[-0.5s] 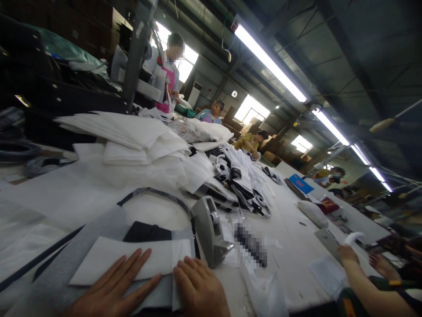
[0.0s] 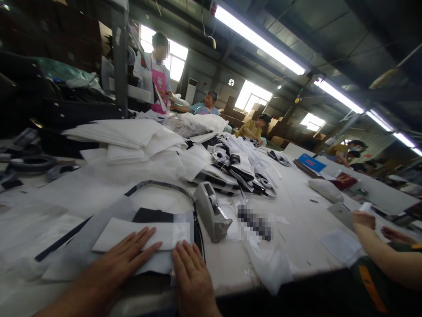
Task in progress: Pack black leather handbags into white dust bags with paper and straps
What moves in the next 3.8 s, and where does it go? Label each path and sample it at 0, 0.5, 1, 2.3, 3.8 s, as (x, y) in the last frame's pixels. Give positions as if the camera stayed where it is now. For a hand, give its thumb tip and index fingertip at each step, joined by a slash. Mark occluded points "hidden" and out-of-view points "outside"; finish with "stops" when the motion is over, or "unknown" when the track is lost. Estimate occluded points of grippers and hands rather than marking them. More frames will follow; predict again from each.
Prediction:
left hand: (138, 267)/(159, 245) (167, 247)/(162, 246) (161, 268)/(180, 253) (160, 270)/(179, 255) (161, 264)/(179, 256)
right hand: (176, 272)/(172, 251) (175, 272)/(173, 254) (177, 287)/(174, 264) (185, 316)/(180, 301) (178, 218)/(173, 208)

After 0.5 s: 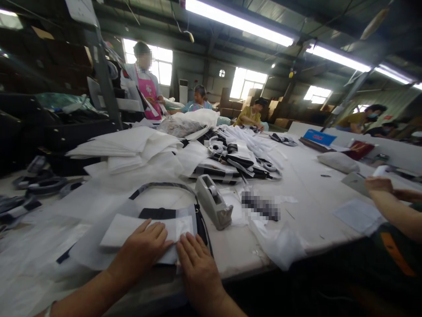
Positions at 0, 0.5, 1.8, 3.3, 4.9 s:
left hand: (171, 238)/(167, 238) (168, 258)/(183, 242) (167, 259)/(181, 244) (165, 254)/(182, 244) (165, 257)/(184, 249)
right hand: (180, 260)/(177, 244) (181, 271)/(176, 252) (192, 296)/(187, 284) (178, 212)/(173, 203) (185, 216)/(183, 218)

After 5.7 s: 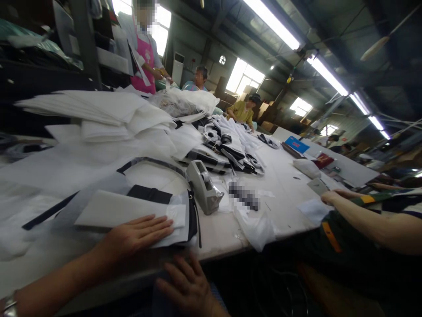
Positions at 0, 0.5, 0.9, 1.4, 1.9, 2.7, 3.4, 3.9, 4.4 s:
translucent white wrapping paper: (107, 187) (105, 185) (103, 184) (100, 182) (105, 176) (110, 178) (103, 176) (101, 178) (102, 168)
left hand: (154, 239)/(173, 230) (154, 236)/(174, 230) (153, 235)/(174, 232) (154, 236)/(171, 232) (154, 239)/(173, 232) (155, 246)/(170, 235) (153, 245)/(172, 242) stops

